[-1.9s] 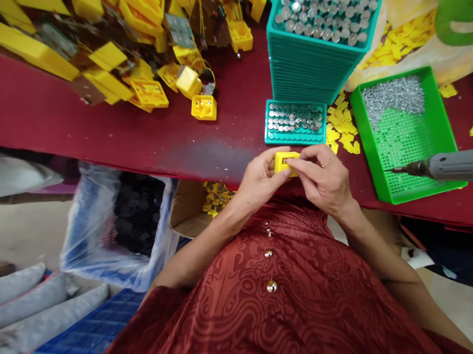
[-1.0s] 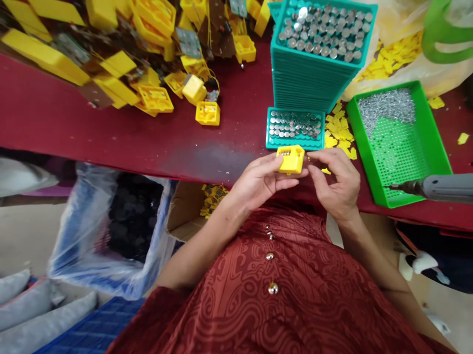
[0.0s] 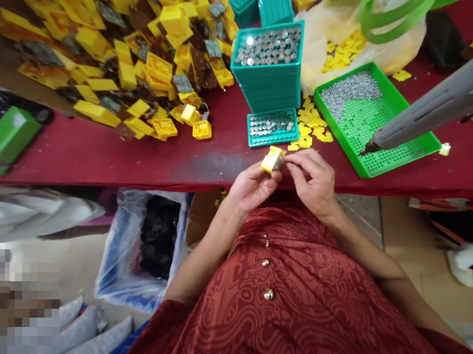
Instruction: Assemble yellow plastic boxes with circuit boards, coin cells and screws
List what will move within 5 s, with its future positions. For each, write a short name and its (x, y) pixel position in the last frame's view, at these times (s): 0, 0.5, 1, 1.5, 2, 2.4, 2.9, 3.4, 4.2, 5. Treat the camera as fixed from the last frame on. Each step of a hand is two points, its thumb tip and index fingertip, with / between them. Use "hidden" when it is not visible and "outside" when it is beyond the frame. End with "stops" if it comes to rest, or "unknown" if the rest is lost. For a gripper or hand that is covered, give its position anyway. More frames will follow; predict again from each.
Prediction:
yellow plastic box: (273, 160) (282, 162) (281, 171) (285, 173) (278, 148) (271, 138) (273, 132) (271, 135) (273, 134) (282, 133)
left hand: (274, 164)/(282, 145) (282, 160)/(280, 147) (286, 172)/(282, 156) (286, 169)/(285, 159) (279, 150)/(278, 137) (270, 137)/(271, 130) (273, 132)/(273, 123) (275, 138)/(274, 126) (272, 127)/(274, 124) (287, 126)/(291, 130)
right hand: (288, 164)/(281, 161) (297, 167)/(295, 165) (282, 182)/(286, 173) (286, 184)/(290, 172) (279, 158)/(286, 149) (273, 149)/(277, 138) (275, 143)/(280, 132) (279, 131)/(275, 125) (277, 138)/(277, 124) (285, 142)/(287, 125)

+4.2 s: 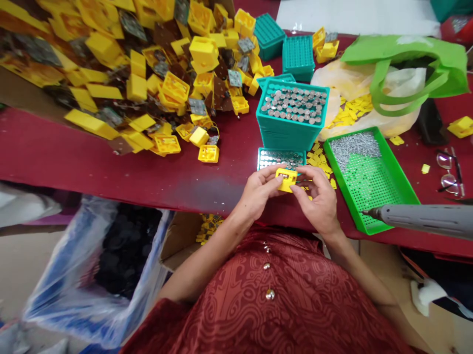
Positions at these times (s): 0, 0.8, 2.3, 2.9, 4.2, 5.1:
yellow plastic box: (286, 180) (295, 182) (295, 186) (297, 187) (289, 191) (277, 189)
left hand: (287, 176)/(287, 168) (305, 184)/(303, 179) (300, 183)/(302, 182) (302, 191)/(300, 176) (296, 196)/(290, 177) (285, 193)/(279, 178)
right hand: (290, 185)/(292, 172) (296, 189)/(301, 174) (291, 197)/(300, 180) (296, 195)/(303, 177) (301, 188)/(299, 184) (310, 190)/(304, 189)

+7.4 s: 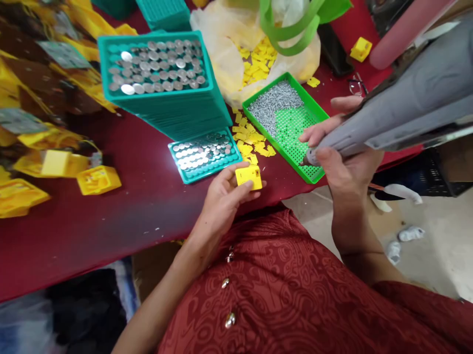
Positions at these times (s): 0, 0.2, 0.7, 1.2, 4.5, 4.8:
yellow plastic box: (249, 178) (256, 178) (260, 176) (259, 176) hidden hidden
grey electric screwdriver: (395, 106) (413, 108) (409, 109) (401, 110) (264, 191) (264, 191)
left hand: (259, 179)/(249, 165) (268, 179)/(256, 165) (273, 177)/(260, 165) (271, 177)/(258, 165) unknown
right hand: (320, 135)/(334, 103) (357, 110)/(358, 106) (366, 108)/(364, 94) (346, 113)/(353, 104) unknown

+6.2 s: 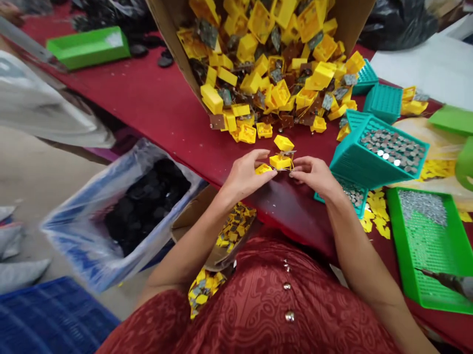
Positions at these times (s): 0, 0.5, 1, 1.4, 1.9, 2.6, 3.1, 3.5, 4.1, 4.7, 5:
yellow plastic box: (263, 170) (263, 182) (263, 180) (261, 179) (253, 178) (259, 183) (255, 182) (257, 180) hidden hidden hidden
yellow plastic box with wired board: (284, 144) (298, 145) (304, 154) stops
left hand: (273, 173)/(269, 153) (271, 187)/(274, 168) (272, 186)/(270, 168) (269, 185)/(269, 168) (262, 184)/(262, 168) (266, 189)/(268, 175) (263, 188)/(265, 174) (265, 186)/(265, 173) (284, 182)/(284, 173) (286, 175)/(286, 172) (284, 180)/(284, 177)
right hand: (288, 175)/(288, 165) (284, 168)/(270, 161) (289, 178)/(290, 171) (299, 185)/(301, 178) (287, 174)/(276, 172) (291, 178)/(281, 174) (291, 175)/(288, 169) (289, 179)/(289, 171) (288, 179)/(282, 173) (295, 175)/(288, 170) (289, 169)/(287, 163)

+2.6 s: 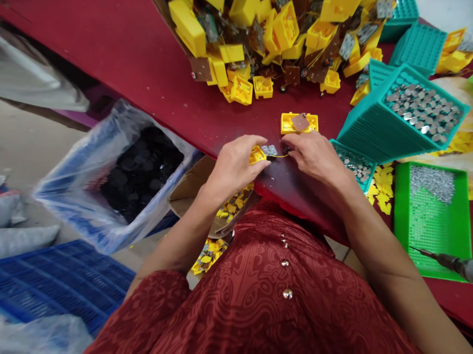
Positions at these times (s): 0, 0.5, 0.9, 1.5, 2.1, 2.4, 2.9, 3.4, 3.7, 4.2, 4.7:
yellow plastic box: (256, 154) (253, 154) (255, 152) hidden hidden hidden (258, 159) (259, 161) (260, 161) (261, 193) (264, 205)
small circuit board with wired buzzer: (269, 150) (270, 149) (271, 150) (273, 150) (276, 151) (277, 151) (274, 151) (272, 150) (277, 156) (278, 187) (278, 190)
left hand: (265, 161)/(267, 145) (261, 159)/(263, 144) (264, 158)/(264, 142) (284, 154)/(285, 144) (288, 146)/(288, 143) (285, 152)/(285, 148) (264, 166)/(253, 146) (260, 173)/(258, 155) (263, 175)/(261, 153) (266, 184)/(267, 184) (262, 196)/(270, 198)
right hand: (293, 150)/(282, 145) (293, 147)/(290, 139) (291, 151)/(292, 142) (290, 151)/(283, 145) (298, 147)/(291, 140) (292, 139)/(290, 132) (289, 167)/(290, 160) (285, 137)/(285, 141) (297, 159)/(294, 149) (308, 193)/(300, 194) (302, 201)/(303, 200)

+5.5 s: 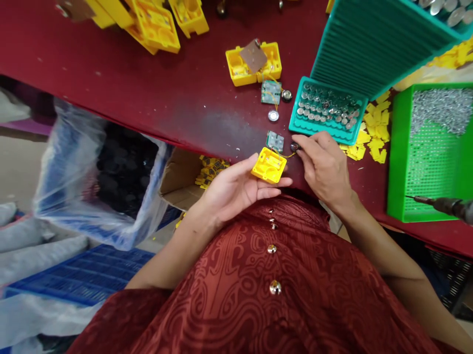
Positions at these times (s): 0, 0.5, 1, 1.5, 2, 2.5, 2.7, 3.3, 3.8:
yellow plastic box: (269, 165) (270, 164) (276, 165) (285, 166) (287, 169) (288, 168) (289, 169) (301, 174) (292, 167)
small circuit board with wired buzzer: (275, 142) (278, 138) (277, 139) (282, 141) (288, 141) (299, 141) (302, 138) (326, 145) (300, 136)
left hand: (262, 154)/(279, 157) (269, 150)/(279, 159) (279, 155)/(281, 159) (284, 159)/(291, 157) (297, 171)/(296, 157) (309, 174)/(295, 157) (315, 175)/(297, 157) (322, 179)/(314, 161) (323, 164)/(300, 159)
right hand: (299, 148)/(289, 138) (306, 160)/(299, 161) (302, 162)/(300, 165) (304, 165)/(298, 162) (294, 174)/(290, 175) (302, 176)/(290, 175) (320, 169)/(313, 153) (343, 143)/(323, 158) (302, 133)/(305, 144)

